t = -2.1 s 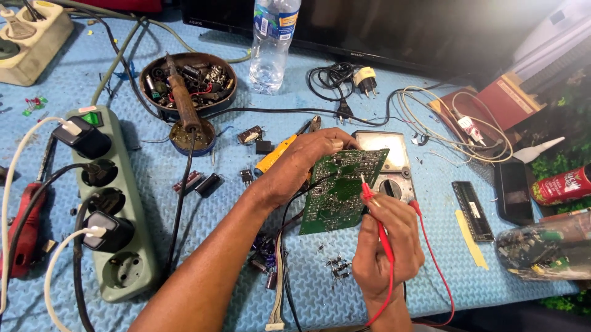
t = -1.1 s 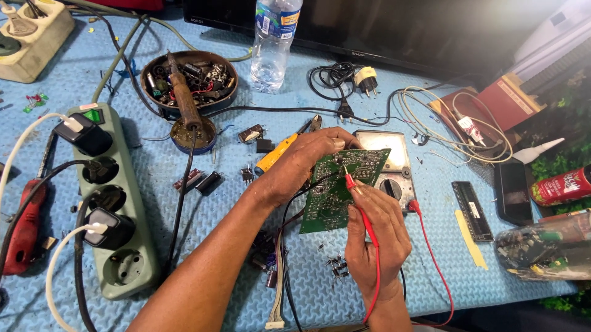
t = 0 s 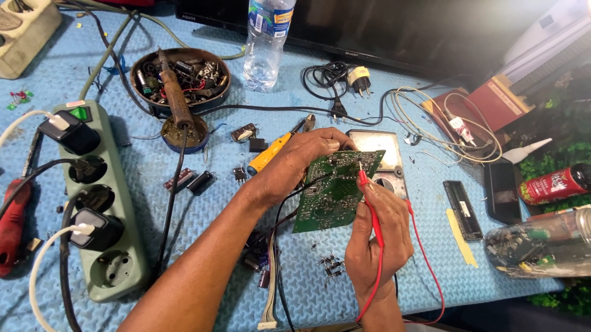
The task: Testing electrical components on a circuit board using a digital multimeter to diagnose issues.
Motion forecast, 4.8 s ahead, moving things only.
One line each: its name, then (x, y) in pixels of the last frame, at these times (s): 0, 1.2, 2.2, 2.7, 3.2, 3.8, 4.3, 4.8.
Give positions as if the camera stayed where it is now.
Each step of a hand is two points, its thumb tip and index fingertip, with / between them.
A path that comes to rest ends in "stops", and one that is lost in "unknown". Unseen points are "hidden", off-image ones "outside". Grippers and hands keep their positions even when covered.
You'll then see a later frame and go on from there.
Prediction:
red multimeter test probe: (372, 207) (364, 207) (387, 206) stops
right hand: (364, 207)/(365, 192) (357, 206)/(357, 192) (380, 205)/(378, 187) stops

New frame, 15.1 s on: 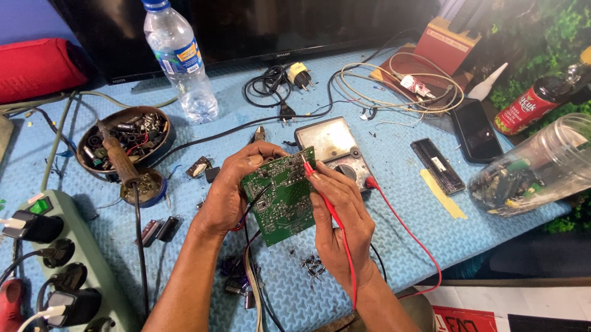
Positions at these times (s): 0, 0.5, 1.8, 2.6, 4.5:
right hand: (316, 197)/(311, 180) (316, 196)/(311, 180) (316, 196)/(311, 179) (316, 196)/(311, 181) (368, 321)/(353, 286)

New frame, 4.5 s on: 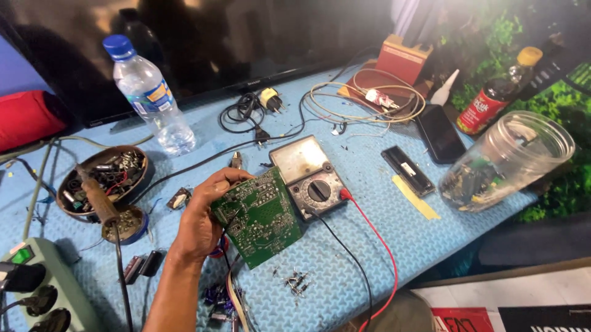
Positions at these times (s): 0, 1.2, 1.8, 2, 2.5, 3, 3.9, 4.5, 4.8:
green circuit board: (258, 218) (243, 219) stops
red multimeter test probe: hidden (267, 167) (277, 172) stops
left hand: (225, 187)/(252, 176) (197, 163)/(231, 174) (199, 167)/(233, 171) (202, 168)/(234, 165) (209, 179)/(238, 173) (206, 178)/(232, 172) (208, 181)/(236, 176) stops
right hand: outside/(326, 302) (257, 169)/(246, 166) (266, 173)/(256, 169) stops

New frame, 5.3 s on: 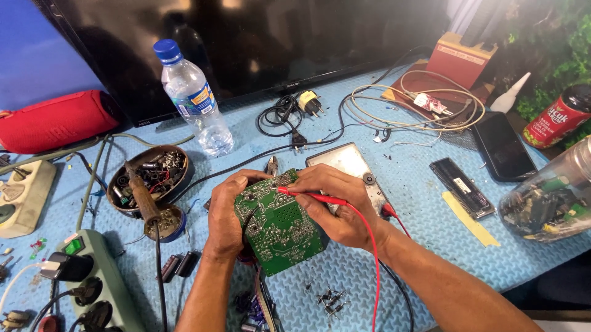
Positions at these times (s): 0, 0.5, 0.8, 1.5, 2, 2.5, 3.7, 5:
red multimeter test probe: (313, 196) (309, 197) (303, 204) stops
left hand: (244, 184)/(271, 182) (236, 181)/(258, 174) (239, 179)/(265, 170) stops
right hand: (296, 197)/(292, 191) (293, 197)/(288, 189) (285, 202)/(280, 195) (286, 200)/(279, 192) (287, 199)/(280, 192) (287, 200)/(279, 193) (285, 203)/(279, 198) (286, 203)/(280, 198)

